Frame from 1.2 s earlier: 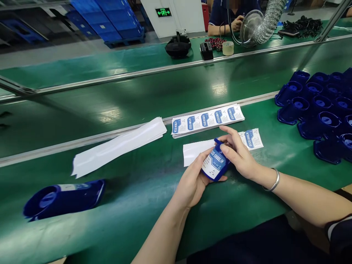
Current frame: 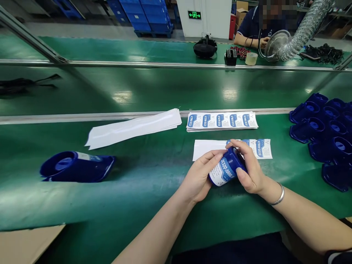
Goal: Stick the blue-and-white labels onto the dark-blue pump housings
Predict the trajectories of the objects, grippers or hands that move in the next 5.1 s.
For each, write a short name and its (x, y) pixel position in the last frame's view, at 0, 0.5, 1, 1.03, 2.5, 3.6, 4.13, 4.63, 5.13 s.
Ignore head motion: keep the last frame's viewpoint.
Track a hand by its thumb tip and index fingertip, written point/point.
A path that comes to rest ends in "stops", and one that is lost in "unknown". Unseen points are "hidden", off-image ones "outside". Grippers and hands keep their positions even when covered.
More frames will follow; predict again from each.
dark-blue pump housing: (226, 167) (225, 163) (222, 166) (221, 167) (225, 158) (211, 152) (105, 171) (102, 170) (91, 166)
left hand: (223, 153)/(226, 152) (236, 169)/(228, 150) (221, 150)/(225, 151) (222, 151)/(225, 151) (234, 168)/(223, 147) (219, 158)/(204, 141) (129, 157)/(104, 150) (116, 157)/(89, 153) unknown
right hand: (235, 172)/(232, 143) (240, 161)/(233, 141) (234, 168)/(229, 146) (233, 170)/(228, 147) (239, 149)/(231, 139) (245, 144)/(238, 134) (238, 148)/(231, 142) (239, 145)/(231, 142) (235, 143)/(234, 133)

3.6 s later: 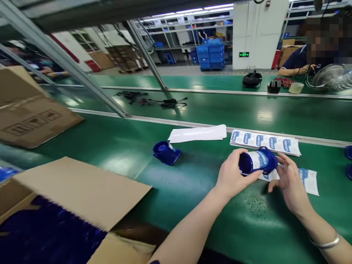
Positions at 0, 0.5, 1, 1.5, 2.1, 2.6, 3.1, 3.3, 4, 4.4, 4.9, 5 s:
dark-blue pump housing: (257, 162) (186, 156) (180, 156) (177, 152) stops
dark-blue pump housing: outside outside outside outside outside outside (279, 151) (258, 156) (255, 164) (257, 162) (261, 161) (262, 163)
blue-and-white label: hidden (272, 169) (272, 169) (272, 169) (282, 159) outside (338, 126) (292, 149) (289, 164) (285, 169) (283, 173) (282, 172)
left hand: (260, 171)/(248, 152) (193, 152)/(181, 144) (186, 150)/(173, 144) unknown
right hand: (287, 165)/(278, 154) (279, 167)/(271, 160) (280, 164)/(271, 160) (274, 162)/(273, 153) (292, 153)/(294, 152) outside (280, 158)/(341, 142) (266, 177)/(302, 161) (289, 163)/(293, 151) (281, 170)/(287, 169) (277, 171)/(283, 172) (276, 172)/(281, 170)

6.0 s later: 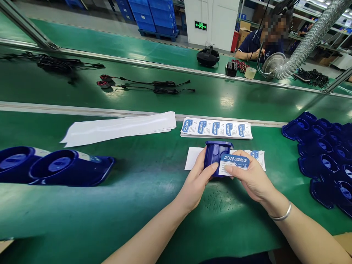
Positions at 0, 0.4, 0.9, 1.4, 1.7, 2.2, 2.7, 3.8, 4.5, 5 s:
dark-blue pump housing: (218, 158) (218, 159) (217, 159) (218, 159) (218, 159) (218, 158) (217, 160) (214, 162) (220, 168) (216, 174)
blue-and-white label: (234, 164) (234, 164) (234, 164) (234, 164) (234, 164) (234, 163) (232, 165) (225, 167) (220, 173) (216, 181)
left hand: (217, 160)/(216, 146) (217, 160)/(215, 145) (220, 163)/(217, 147) (224, 167)/(217, 146) (223, 167)/(217, 146) (224, 167)/(218, 147) (220, 161)/(213, 145) (219, 165)/(211, 149) (209, 169)/(210, 159) (204, 176)/(211, 159)
right hand: (225, 169)/(231, 163) (225, 168)/(231, 164) (225, 168)/(232, 163) (226, 168)/(231, 162) (226, 167)/(232, 163) (226, 167)/(232, 161) (223, 169)/(229, 163) (237, 158)/(245, 171) (236, 161)/(241, 175) (232, 158)/(228, 160)

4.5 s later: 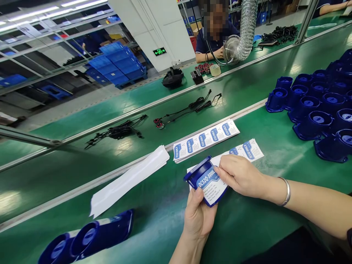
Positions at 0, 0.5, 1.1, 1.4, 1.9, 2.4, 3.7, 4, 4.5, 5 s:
dark-blue pump housing: (206, 182) (205, 191) (203, 193) (207, 187) (206, 185) (192, 194) (183, 205) (192, 197) (200, 189) (124, 220)
blue-and-white label: (211, 185) (212, 193) (216, 189) (216, 183) (214, 181) (207, 188) (200, 196) (203, 192) (207, 187) (153, 207)
left hand: (200, 186)/(204, 172) (197, 195)/(204, 173) (208, 172)/(229, 173) (210, 173)/(229, 171) (231, 194)/(219, 161) (209, 171)/(216, 163) (220, 178)/(216, 167) (229, 181)/(216, 163) (231, 182)/(217, 162) (175, 185)/(156, 179)
right hand: (216, 169)/(229, 179) (217, 165)/(218, 167) (222, 163)/(211, 156) (223, 156)/(219, 144) (219, 157)/(222, 141) (221, 171)/(213, 151) (221, 181)/(204, 170) (220, 174)/(206, 164) (221, 160)/(215, 155) (227, 148)/(224, 144)

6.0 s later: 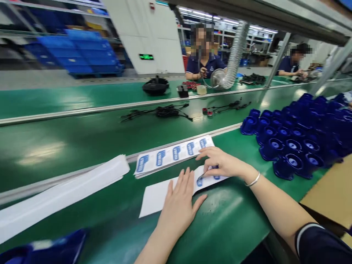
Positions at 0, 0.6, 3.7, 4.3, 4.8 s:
dark-blue pump housing: (249, 125) (249, 126) (180, 188) (176, 192) (179, 192)
blue-and-white label: (205, 177) (258, 113) (192, 173) (192, 186) (193, 188)
left hand: (205, 193)/(196, 172) (200, 187)/(187, 171) (181, 190)/(179, 174) (173, 191)/(175, 175) (176, 195)/(178, 176)
right hand: (204, 175)/(207, 175) (245, 126)/(259, 112) (183, 178)/(187, 166) (182, 193)/(194, 187) (184, 193)/(196, 188)

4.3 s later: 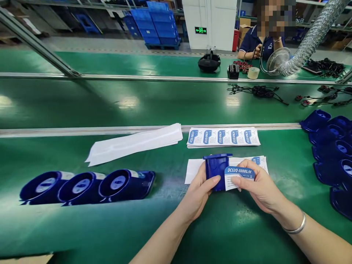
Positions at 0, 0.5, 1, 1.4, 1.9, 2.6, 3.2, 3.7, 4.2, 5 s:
dark-blue pump housing: (217, 172) (219, 174) (220, 174) (220, 174) (219, 173) (220, 173) (220, 174) (220, 173) (222, 177) (224, 177)
left hand: (220, 174)/(219, 156) (223, 178)/(222, 159) (222, 178)/(220, 159) (223, 177)/(220, 158) (229, 183)/(223, 161) (225, 179)/(222, 160) (228, 182)/(223, 161) (229, 181)/(222, 159) (231, 182)/(224, 160) (232, 185)/(226, 162)
right hand: (232, 181)/(239, 177) (231, 180)/(239, 178) (231, 180)/(239, 178) (231, 180)/(239, 179) (231, 180)/(239, 179) (231, 180)/(239, 179) (231, 180)/(239, 179) (231, 180)/(238, 179) (235, 174)/(237, 179) (238, 174)/(240, 181)

